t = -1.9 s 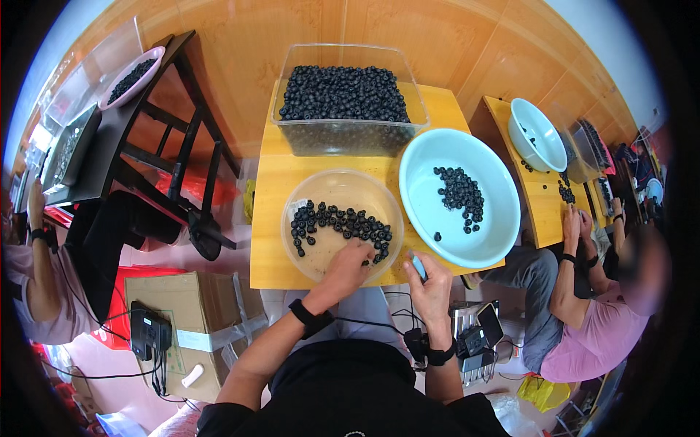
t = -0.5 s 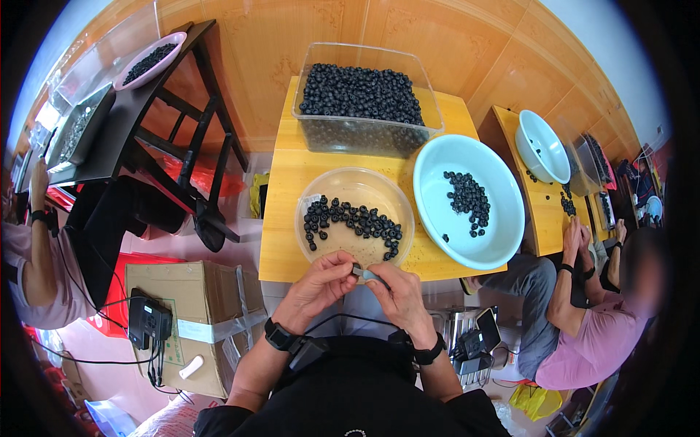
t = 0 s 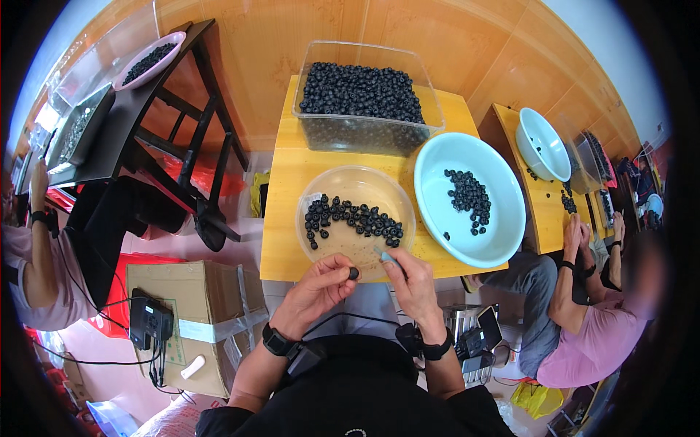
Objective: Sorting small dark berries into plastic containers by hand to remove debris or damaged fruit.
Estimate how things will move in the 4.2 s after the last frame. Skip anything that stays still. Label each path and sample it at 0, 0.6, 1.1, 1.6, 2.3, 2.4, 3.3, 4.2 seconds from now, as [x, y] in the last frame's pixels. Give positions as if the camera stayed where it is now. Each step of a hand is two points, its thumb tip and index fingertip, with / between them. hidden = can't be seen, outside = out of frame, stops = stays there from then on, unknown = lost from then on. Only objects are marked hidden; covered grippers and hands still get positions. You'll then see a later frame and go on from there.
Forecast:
small blue-handled knife: [387, 258] [368, 278] [373, 284] [466, 234] [403, 260] [405, 260] [416, 261] [409, 260]
left hand: [343, 271]/[348, 267] [344, 266]/[350, 259] [352, 277]/[356, 267] [344, 259]/[346, 254] [369, 242]/[365, 236] [363, 240]/[359, 235] [306, 208]/[304, 194] [309, 240]/[307, 226]
right hand: [385, 264]/[386, 258] [368, 286]/[370, 277] [363, 290]/[368, 275] [455, 229]/[467, 217] [395, 261]/[398, 253] [395, 262]/[396, 256] [408, 265]/[404, 264] [399, 261]/[413, 241]

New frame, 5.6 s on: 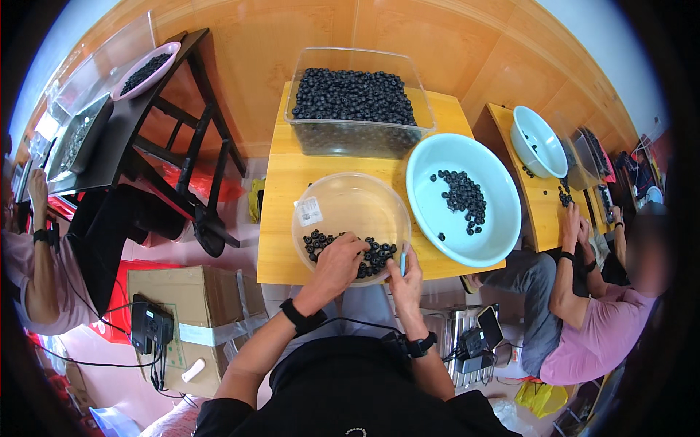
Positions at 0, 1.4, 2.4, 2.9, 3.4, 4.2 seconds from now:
small blue-handled knife: [404, 261] [420, 267] [362, 277] [385, 255] [359, 280] [383, 273]
small dark berry: hidden [367, 245] [352, 269] [347, 274] [349, 270] [352, 284]
left hand: [359, 256]/[366, 248] [361, 250]/[363, 242] [341, 266]/[348, 258] [339, 277]/[344, 271] [338, 267]/[342, 260] [344, 282]/[346, 271]
right hand: [389, 261]/[401, 243] [411, 265]/[419, 253] [358, 283]/[362, 273] [383, 260]/[384, 257] [355, 287]/[359, 279] [370, 279]/[373, 268]

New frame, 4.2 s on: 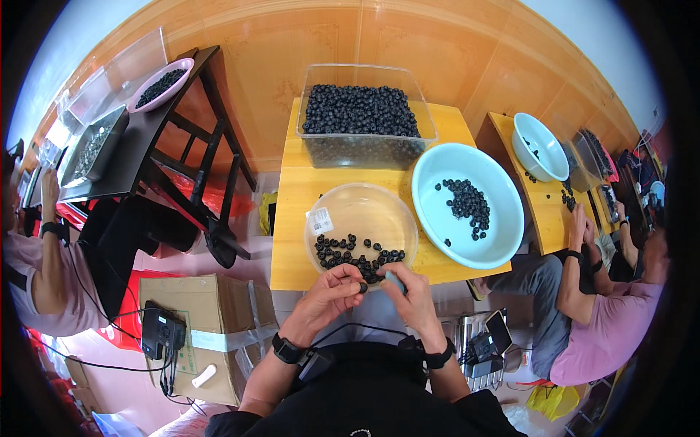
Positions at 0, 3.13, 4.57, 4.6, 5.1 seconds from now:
small blue-handled knife: [392, 277] [627, 284] [393, 268] [393, 269] [385, 274]
small dark berry: [362, 287] hidden [366, 261] [367, 262] [373, 274]

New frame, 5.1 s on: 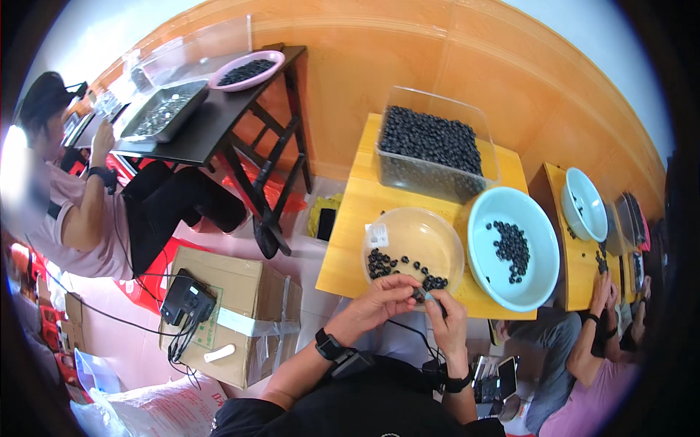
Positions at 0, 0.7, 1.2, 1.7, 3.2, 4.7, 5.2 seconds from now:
small blue-handled knife: [428, 296] [412, 301] [414, 300] [412, 302] [428, 305] [435, 295] [412, 301]
small dark berry: hidden hidden hidden hidden hidden [404, 274] [406, 289]
left hand: [406, 289]/[414, 283] [396, 287]/[404, 279] [398, 287]/[403, 282] [396, 290]/[400, 286] [401, 299]/[402, 294] [403, 271]/[404, 268] [399, 285]/[403, 281]
right hand: [427, 302]/[428, 297] [410, 307]/[415, 299] [413, 306]/[417, 298] [411, 307]/[415, 299] [410, 311]/[420, 295] [435, 300]/[439, 296] [410, 306]/[415, 301]

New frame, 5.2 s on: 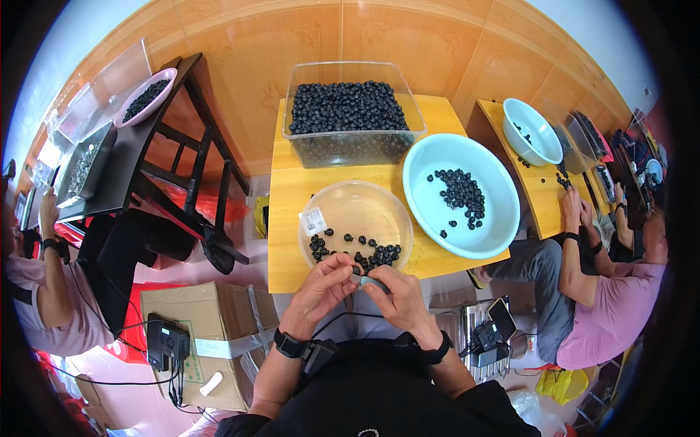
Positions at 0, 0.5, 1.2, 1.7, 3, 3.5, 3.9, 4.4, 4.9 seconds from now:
small blue-handled knife: [365, 281] [368, 280] [393, 256] [364, 283] [459, 235] [404, 275] [388, 274] [368, 285] [370, 283]
small dark berry: [355, 270] [357, 272] [353, 289] [354, 276] hidden hidden hidden hidden hidden
left hand: [347, 268]/[350, 262] [347, 270]/[351, 263] [345, 285]/[347, 281] [342, 274]/[346, 267] [349, 243]/[351, 232] [346, 247]/[355, 239] [358, 271]/[356, 261] [348, 275]/[354, 266] [348, 275]/[353, 267]
right hand: [365, 287]/[370, 280] [367, 285]/[372, 279] [391, 262]/[395, 259] [365, 290]/[369, 283] [443, 235]/[459, 209] [396, 275]/[399, 264] [385, 280]/[383, 272] [368, 293]/[370, 284] [369, 290]/[372, 282]

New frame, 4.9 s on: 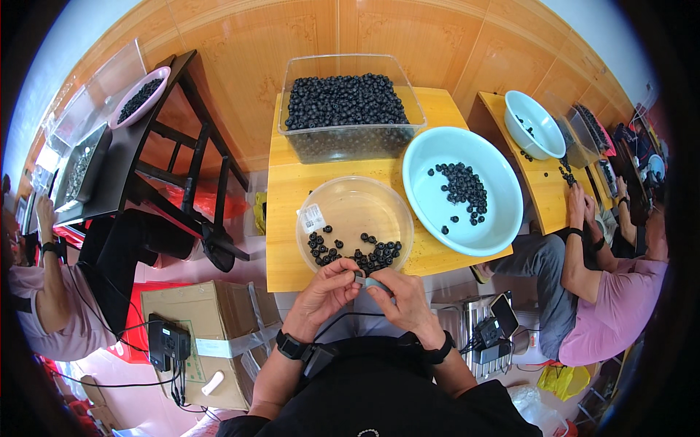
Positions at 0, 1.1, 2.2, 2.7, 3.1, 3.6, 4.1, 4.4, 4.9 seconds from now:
small blue-handled knife: [370, 282] [366, 280] [441, 229] [409, 267] [391, 267] [365, 274] [367, 275] [367, 273] [362, 277]
small dark berry: hidden hidden hidden [336, 243] [349, 248] [356, 265] [357, 268] [356, 272] [349, 270]
left hand: [347, 274]/[352, 266] [341, 270]/[345, 263] [337, 260]/[336, 256] [339, 247]/[340, 239] [346, 250]/[346, 241] [344, 267]/[350, 258] [346, 267]/[352, 261] [341, 270]/[348, 263] [338, 269]/[342, 260]
right hand: [369, 288]/[372, 281] [367, 288]/[369, 278] [431, 234]/[439, 215] [401, 268]/[405, 257] [386, 272]/[391, 265] [363, 283]/[367, 273] [364, 284]/[368, 273] [366, 280]/[370, 270] [362, 287]/[367, 276]

